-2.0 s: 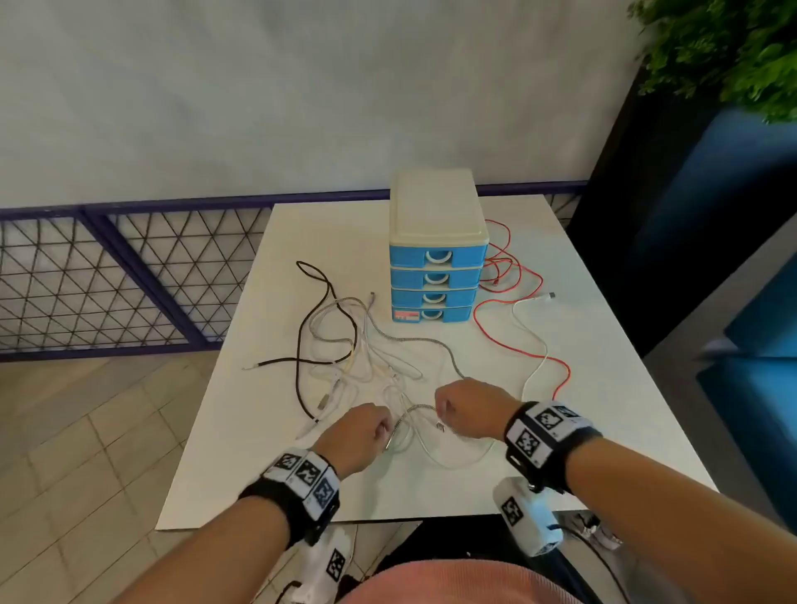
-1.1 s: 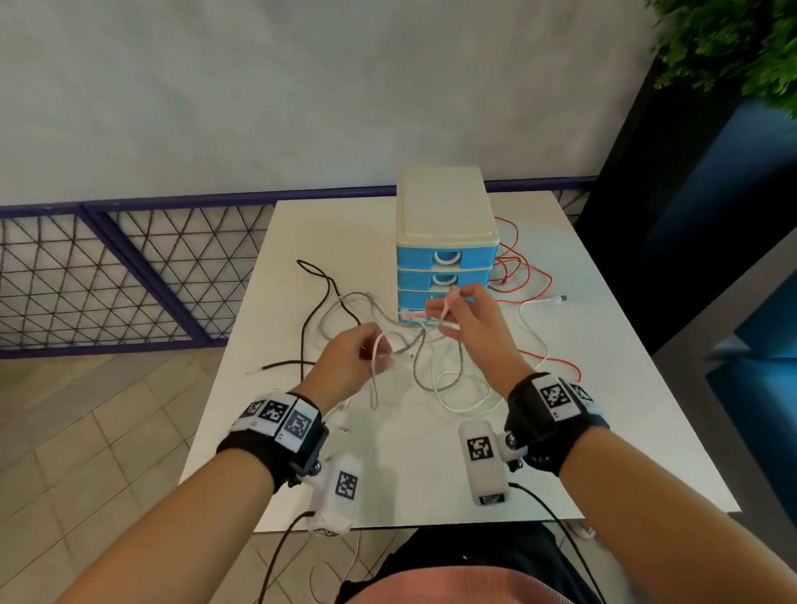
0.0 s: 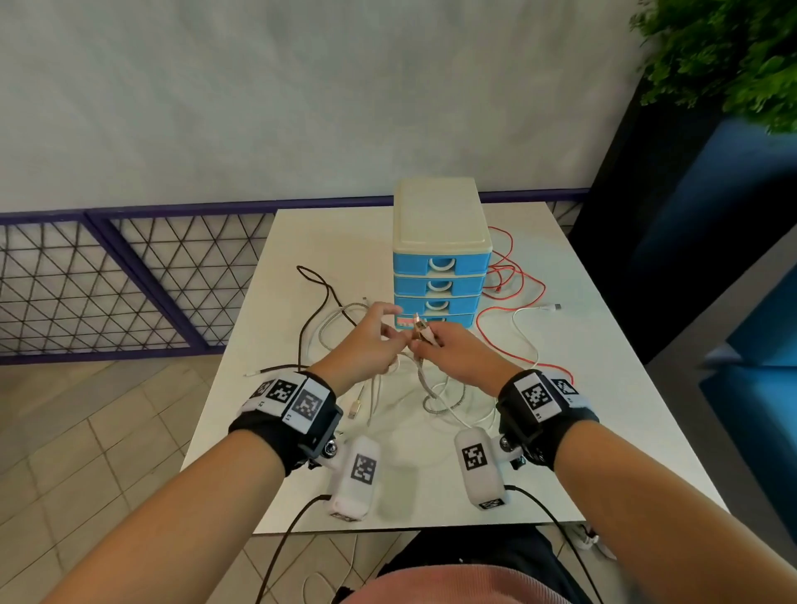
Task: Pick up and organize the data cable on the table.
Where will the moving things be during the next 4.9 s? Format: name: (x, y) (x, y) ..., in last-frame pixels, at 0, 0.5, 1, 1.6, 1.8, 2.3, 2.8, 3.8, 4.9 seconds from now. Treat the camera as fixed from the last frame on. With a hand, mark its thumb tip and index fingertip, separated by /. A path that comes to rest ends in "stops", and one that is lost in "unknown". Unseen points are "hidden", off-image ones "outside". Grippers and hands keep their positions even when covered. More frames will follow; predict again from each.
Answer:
grey braided data cable: (421, 367) (413, 363) (409, 354) (413, 341) (406, 337) (429, 365) (417, 342) (410, 379) (392, 333)
white data cable: (392, 367) (392, 368) (391, 360) (383, 353) (388, 355) (398, 362) (396, 377) (410, 355) (404, 315)
left hand: (411, 330)/(403, 314) (391, 343)/(392, 362) (379, 307)/(394, 317) (341, 309)/(346, 326) (344, 324)/(355, 330) (388, 328)/(400, 323) (399, 337)/(412, 343) (420, 305)/(434, 308) (410, 281)/(416, 302)
right hand: (412, 339)/(412, 351) (441, 312)/(429, 326) (417, 320)/(418, 354) (483, 327)/(471, 339) (472, 321)/(465, 319) (417, 326)/(406, 332) (414, 324)/(405, 342) (405, 285)/(387, 299) (400, 298)/(401, 278)

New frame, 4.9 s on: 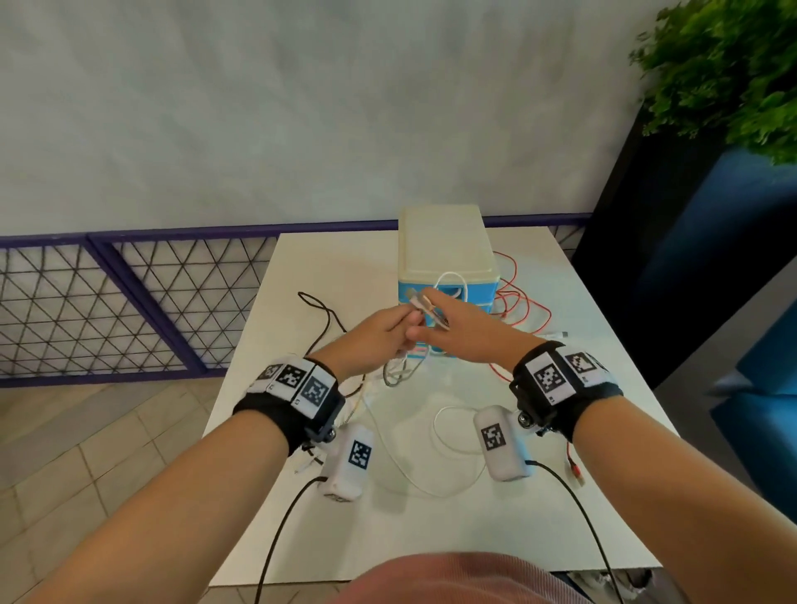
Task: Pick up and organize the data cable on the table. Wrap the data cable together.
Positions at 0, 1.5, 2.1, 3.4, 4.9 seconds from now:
grey braided data cable: (398, 367) (446, 259) (406, 284) (386, 323) (363, 326)
white data cable: (411, 349) (427, 294) (415, 326) (400, 322) (417, 322)
left hand: (417, 314)/(423, 335) (430, 316)/(420, 337) (422, 319)/(420, 333) (430, 452)/(403, 460) (433, 321)/(426, 357)
right hand: (406, 331)/(407, 310) (464, 212)/(486, 237) (428, 270)/(442, 285) (446, 264)/(437, 279) (423, 307)/(425, 324)

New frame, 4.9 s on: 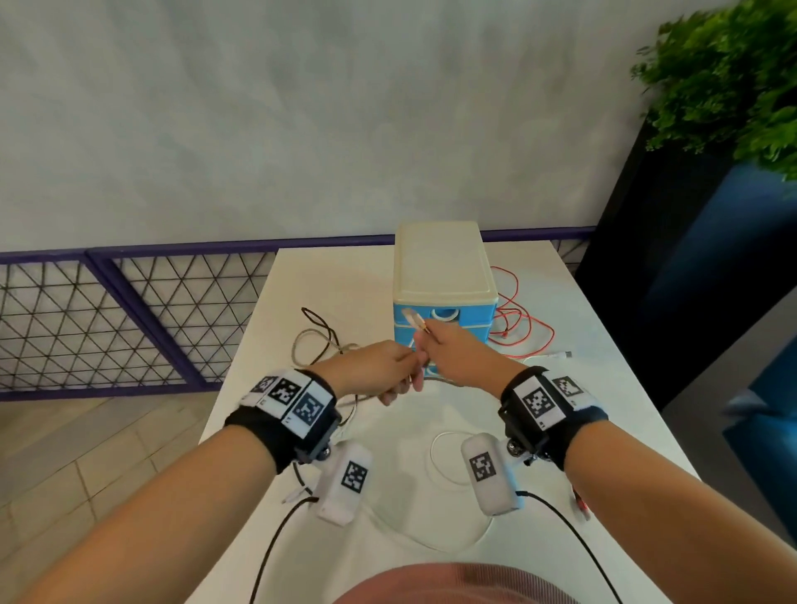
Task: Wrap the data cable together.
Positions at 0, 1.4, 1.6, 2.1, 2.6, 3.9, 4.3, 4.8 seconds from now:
black data cable: (327, 342) (327, 342) (349, 412) (356, 352) (397, 370) (397, 363) (375, 380) (381, 380)
grey braided data cable: (355, 352) (373, 362) (388, 363) (397, 349) (402, 359) (403, 340) (383, 370) (401, 364)
white data cable: (411, 349) (385, 364) (390, 353) (376, 356) (397, 361) (394, 354) (390, 361) (382, 379)
left hand: (427, 348)/(420, 387) (333, 485)/(342, 478) (354, 401)/(354, 389) (394, 233)/(389, 223) (400, 381)/(418, 388) (403, 349)/(400, 361) (315, 408)/(314, 388) (313, 422)/(307, 392)
right hand: (417, 332)/(420, 351) (434, 286)/(422, 302) (444, 270)/(435, 284) (394, 247)/(376, 260) (438, 210)/(423, 229) (462, 218)/(453, 237) (507, 246)/(503, 259) (554, 219)/(547, 231)

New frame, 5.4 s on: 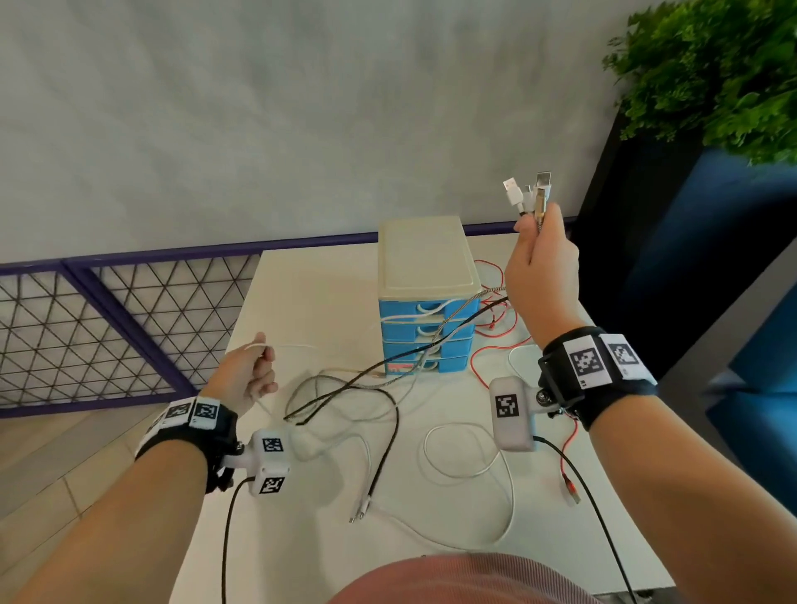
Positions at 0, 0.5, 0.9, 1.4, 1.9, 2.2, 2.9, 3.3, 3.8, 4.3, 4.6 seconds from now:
black data cable: (359, 384) (366, 401) (408, 407) (365, 389) (329, 289) (354, 345) (347, 375) (367, 382) (350, 364) (355, 361) (364, 373)
grey braided data cable: (380, 380) (378, 377) (393, 378) (381, 374) (341, 237) (360, 293) (370, 306) (362, 292) (371, 315) (374, 324) (387, 349)
white data cable: (355, 374) (391, 361) (406, 385) (383, 364) (335, 257) (360, 305) (361, 340) (383, 370) (391, 338) (403, 354) (404, 366)
thin white data cable: (466, 475) (466, 475) (466, 475) (466, 475) (466, 475) (466, 475) (441, 460) (430, 429) (378, 341) (390, 380) (404, 378)
left hand: (263, 343)/(268, 354) (304, 426)/(308, 391) (462, 344)/(457, 287) (340, 414)/(325, 404) (252, 240)/(256, 236) (313, 348)/(321, 283) (401, 467)/(414, 468) (412, 338)/(407, 336) (322, 345)/(300, 372) (347, 361)/(321, 382) (394, 298)/(385, 327)
right hand: (525, 216)/(520, 227) (521, 213)/(508, 228) (422, 229)/(408, 250) (459, 229)/(444, 250) (458, 217)/(445, 241) (443, 265)/(437, 287) (418, 308)/(419, 324) (409, 325)/(406, 341) (485, 285)/(485, 295) (472, 283)/(464, 285) (406, 293)/(401, 305)

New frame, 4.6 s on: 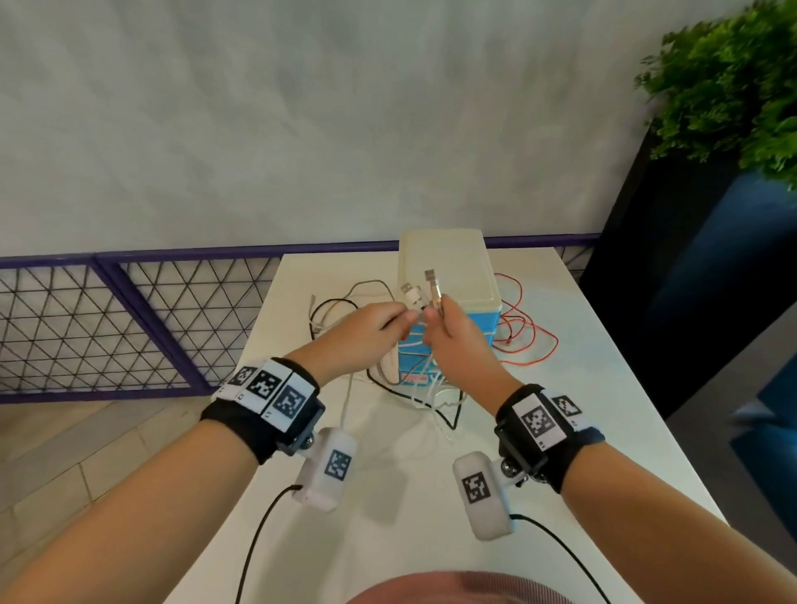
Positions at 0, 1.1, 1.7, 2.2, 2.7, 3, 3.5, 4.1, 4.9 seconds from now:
black data cable: (380, 384) (395, 390) (403, 405) (402, 408) (408, 400) (409, 396) (403, 397) (395, 393) (366, 380)
red data cable: (518, 331) (518, 331) (518, 356) (520, 349) (523, 330) (482, 344) (475, 350) (465, 345) (446, 313)
grey braided data cable: (405, 361) (408, 373) (415, 363) (416, 366) (401, 360) (402, 359) (404, 362) (402, 359) (423, 319)
white data cable: (421, 380) (420, 386) (419, 375) (420, 377) (409, 373) (410, 371) (416, 375) (414, 375) (416, 328)
thin white data cable: (430, 399) (448, 405) (456, 413) (455, 417) (443, 406) (441, 406) (437, 410) (432, 413) (371, 421)
left hand: (414, 311)/(404, 339) (410, 274)/(437, 294) (423, 289)/(436, 309) (432, 296)/(444, 320) (403, 273)/(427, 276) (401, 266)/(431, 272) (405, 260)/(423, 276) (382, 240)/(414, 256) (431, 314)/(415, 353)
right hand: (427, 307)/(422, 317) (393, 299)/(390, 312) (557, 421)/(569, 413) (499, 432)/(493, 423) (415, 288)/(415, 303) (406, 289)/(404, 318) (391, 292)/(390, 316) (394, 264)/(392, 288) (481, 231)/(472, 242)

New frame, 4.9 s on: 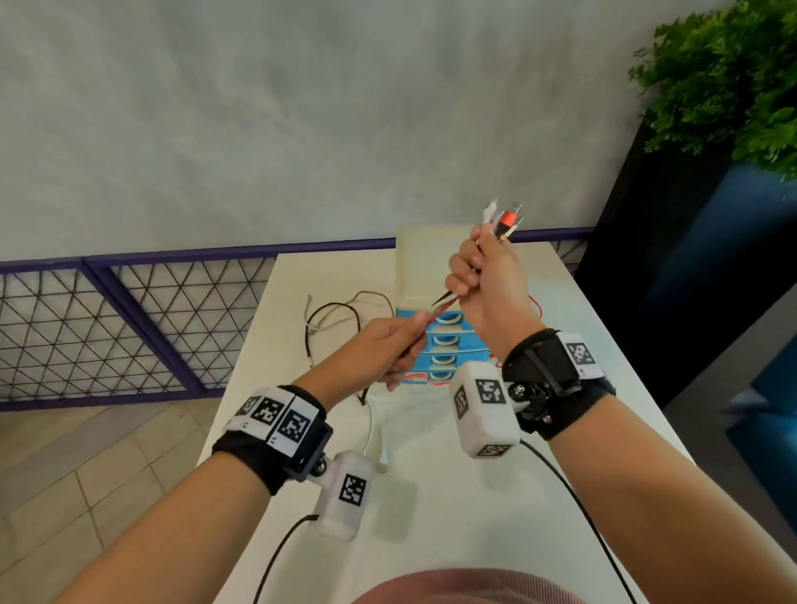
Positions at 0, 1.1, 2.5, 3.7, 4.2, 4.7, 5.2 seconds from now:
black data cable: (367, 380) (420, 356) (441, 390) (414, 345) (412, 324) (321, 357) (449, 328)
red data cable: (448, 311) (470, 365) (473, 395) (471, 397) (480, 393) (525, 351) (480, 378)
grey braided data cable: (423, 318) (432, 354) (441, 386) (418, 341) (421, 317) (431, 310) (450, 325)
white data cable: (417, 326) (444, 350) (444, 390) (420, 338) (428, 317) (436, 306) (451, 328)
thin white data cable: (377, 423) (420, 357) (444, 392) (395, 356) (399, 403) (427, 415) (444, 383)
left hand: (432, 312)/(416, 352) (418, 347)/(385, 367) (434, 402)/(423, 361) (406, 351)/(383, 381) (405, 345)/(394, 365) (433, 336)/(431, 314) (445, 346)/(439, 351)
right hand: (480, 227)/(472, 239) (448, 276)/(440, 289) (392, 349)/(387, 358) (440, 346)/(431, 352) (433, 315)/(426, 327) (440, 282)/(404, 315) (433, 282)/(426, 308)

